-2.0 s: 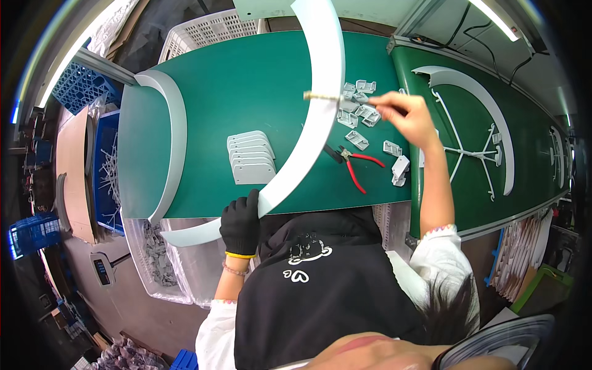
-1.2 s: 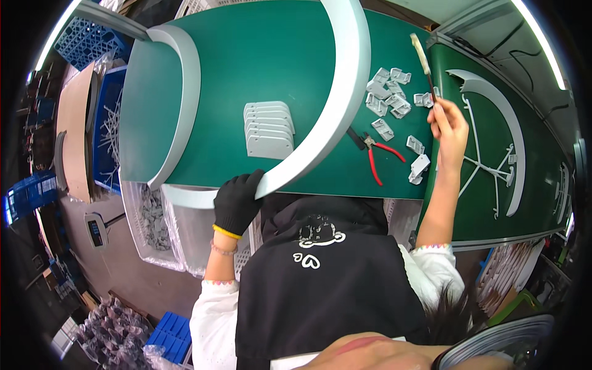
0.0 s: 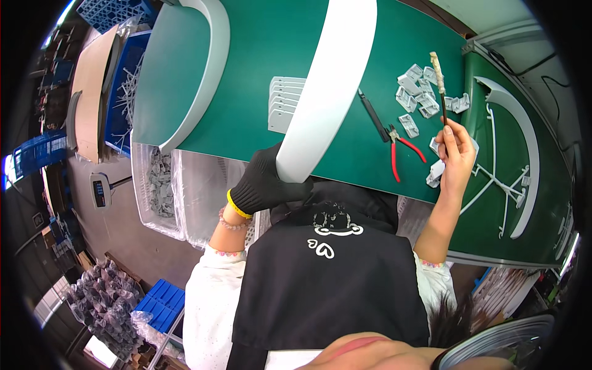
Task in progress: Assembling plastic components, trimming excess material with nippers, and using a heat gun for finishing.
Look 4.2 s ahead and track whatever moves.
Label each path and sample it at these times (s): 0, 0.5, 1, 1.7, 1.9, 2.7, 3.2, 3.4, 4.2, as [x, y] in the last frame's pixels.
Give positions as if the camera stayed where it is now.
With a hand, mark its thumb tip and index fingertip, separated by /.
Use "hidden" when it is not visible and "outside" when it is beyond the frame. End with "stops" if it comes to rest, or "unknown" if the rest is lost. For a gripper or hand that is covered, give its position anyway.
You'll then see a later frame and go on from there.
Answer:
curved grey plastic trim: [333, 79] [222, 50] [209, 45] [209, 46] [209, 45] [213, 60] stops
curved grey plastic trim: [528, 134] [528, 134] [528, 134] [528, 134] [526, 140] [523, 129] [546, 152] [468, 146] [313, 29]
rod with cloth-wrapped tip: [442, 99] [439, 97] [434, 93] [519, 171] [531, 214] [534, 207] [534, 264] [508, 263] [425, 149]
left hand: [309, 184]/[303, 158] [210, 125]/[201, 106] [203, 111]/[193, 94] [200, 113]/[193, 94] [201, 109]/[192, 92] [244, 87]/[234, 57] [388, 181]/[406, 161] [426, 183]/[441, 154] [323, 83]/[331, 48]
right hand: [447, 126]/[442, 117] [445, 123]/[440, 114] [440, 117]/[436, 110] [509, 185]/[511, 184] [521, 214]/[521, 216] [521, 217]/[519, 215] [502, 259]/[510, 249] [461, 275]/[484, 249] [422, 176]/[414, 171]

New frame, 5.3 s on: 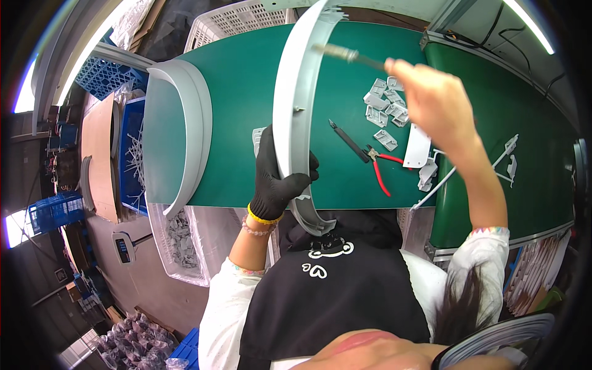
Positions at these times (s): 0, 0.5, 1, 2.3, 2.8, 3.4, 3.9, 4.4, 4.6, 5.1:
curved grey plastic trim: [296, 97] [299, 105] [304, 110] [301, 99] [301, 108] [295, 110] [298, 107] [301, 109] [295, 111] [276, 119]
rod with cloth-wrapped tip: [370, 62] [378, 70] [392, 65] [358, 119] [350, 165] [352, 183] [349, 181] [351, 183] [350, 168] [342, 214]
left hand: [306, 178]/[294, 121] [306, 193]/[298, 133] [307, 198]/[300, 136] [308, 170]/[299, 120] [309, 166]/[302, 122] [305, 159]/[299, 130] [308, 161]/[303, 136] [309, 164]/[307, 140] [302, 154]/[298, 128] [278, 141]/[286, 128]
right hand: [407, 82]/[394, 66] [422, 87]/[404, 71] [433, 85]/[419, 68] [407, 149]/[384, 133] [391, 184]/[371, 173] [395, 192]/[374, 178] [393, 193]/[369, 179] [394, 193]/[370, 178] [395, 189]/[368, 171] [366, 217]/[355, 210]

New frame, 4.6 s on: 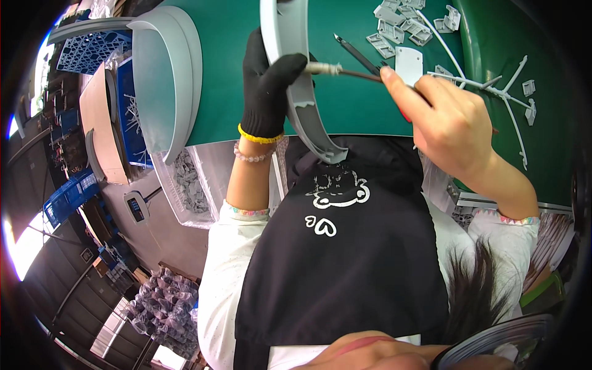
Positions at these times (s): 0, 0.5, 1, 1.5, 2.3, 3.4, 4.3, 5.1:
curved grey plastic trim: [285, 14] [264, 30] [249, 15] [260, 8] [236, 14] outside outside outside
rod with cloth-wrapped tip: [363, 76] [356, 138] [365, 80] outside outside outside hidden hidden
left hand: [297, 59]/[292, 34] [267, 50]/[279, 38] [253, 64]/[272, 54] [258, 91]/[281, 63] [236, 90]/[267, 39] [241, 98]/[267, 45] [238, 103]/[265, 58] [237, 104]/[261, 44]
right hand: [422, 107]/[387, 80] [386, 142]/[371, 134] [415, 101]/[392, 82] outside outside outside unknown

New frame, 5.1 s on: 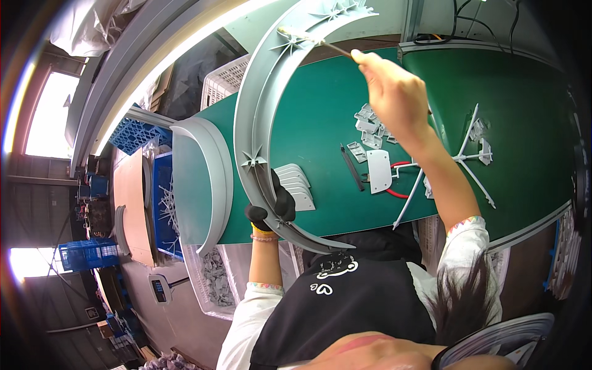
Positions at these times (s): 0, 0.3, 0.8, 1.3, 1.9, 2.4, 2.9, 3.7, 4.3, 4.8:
curved grey plastic trim: [254, 125] [269, 120] [367, 122] [440, 119] [428, 192] [397, 204] [387, 199] [407, 196] [433, 218] [275, 144]
rod with cloth-wrapped tip: [339, 51] [411, 65] [448, 124] [457, 82] hidden hidden hidden hidden hidden [422, 131]
left hand: [261, 211]/[276, 169] [273, 208]/[289, 172] [378, 233]/[381, 201] [385, 252]/[390, 208] [317, 221]/[330, 204] [317, 198]/[321, 182] [303, 194]/[288, 167] [287, 199]/[270, 172] [328, 235]/[338, 215] [265, 236]/[257, 217]
right hand: [371, 62]/[364, 50] [428, 84]/[422, 75] [447, 145]/[443, 147] [474, 135]/[428, 107] [501, 137]/[470, 112] [525, 140]/[509, 117] [498, 133]/[482, 123] [517, 142]/[498, 139] [511, 170]/[490, 130] [423, 156]/[422, 152]

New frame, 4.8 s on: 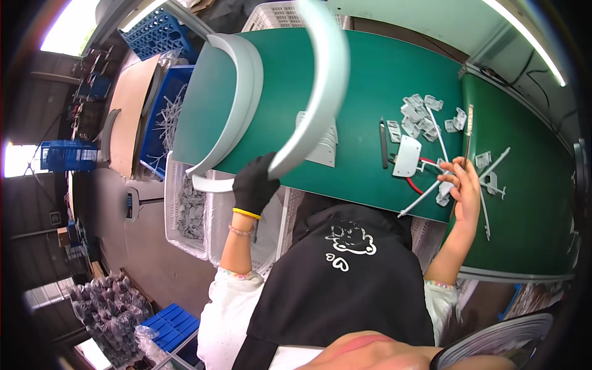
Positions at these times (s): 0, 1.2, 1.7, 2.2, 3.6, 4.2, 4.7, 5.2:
curved grey plastic trim: [328, 88] [231, 86] [233, 96] stops
rod with cloth-wrapped tip: [468, 143] [449, 116] [443, 122] stops
branched plastic sprue: [450, 173] [450, 173] [470, 164] [470, 142] [304, 91] [343, 93] [364, 101] [333, 85]
flat grey plastic plate: [407, 156] [407, 156] [407, 156] [380, 201] [351, 159] [359, 158] [360, 158] [386, 170]
red-handled nippers: [414, 173] [414, 173] [414, 173] hidden [411, 165] [385, 161] [387, 163] [393, 153]
left hand: [275, 176]/[275, 154] [230, 141]/[218, 122] [287, 139]/[278, 113] [398, 156]/[408, 131] [316, 111]/[310, 104] [349, 121]/[343, 116] [364, 132]/[358, 125] [341, 114]/[336, 110]
right hand: [457, 164]/[455, 161] [452, 132]/[454, 125] [438, 146]/[445, 150] [405, 166]/[404, 157] [416, 183]/[424, 163] [395, 182]/[403, 156] [398, 185]/[402, 158] [399, 171]/[407, 153]

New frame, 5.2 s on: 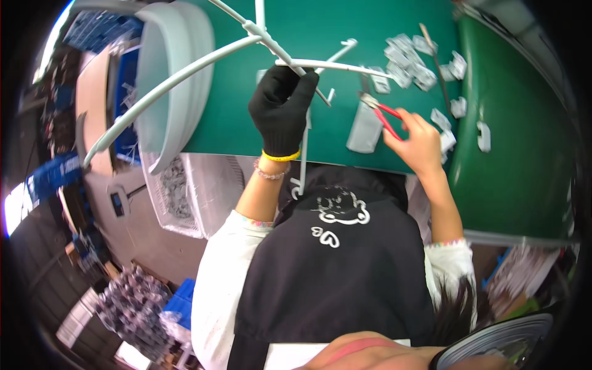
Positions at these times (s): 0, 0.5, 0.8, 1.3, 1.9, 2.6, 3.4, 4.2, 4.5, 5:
branched plastic sprue: [282, 54] [61, 142] hidden hidden hidden hidden hidden hidden hidden hidden
flat grey plastic plate: [365, 128] [365, 128] [365, 128] [365, 128] [381, 132] [396, 136] [379, 131] [393, 179] [386, 152] [399, 161]
red-handled nippers: [383, 114] [406, 119] [420, 119] [422, 118] [429, 118] stops
black trimming knife: [364, 83] [364, 83] [364, 83] [364, 83] [363, 86] [439, 114] [404, 144] [440, 125] [431, 142] [413, 132]
left hand: [311, 76]/[304, 71] [73, 120]/[76, 114] [194, 107]/[185, 89] [372, 142]/[361, 120] [388, 144]/[382, 135] [379, 154]/[375, 125] [363, 114]/[370, 122] [375, 159]/[378, 160] [370, 130]/[374, 148] [381, 172]/[391, 152]
right hand: [391, 131]/[400, 111] [411, 133]/[422, 119] [419, 130]/[433, 120] [413, 131]/[436, 123] [364, 98]/[369, 88] [432, 123]/[434, 114] [394, 150]/[403, 137] [428, 128]/[435, 121] [421, 142]/[424, 128] [384, 137]/[383, 118]

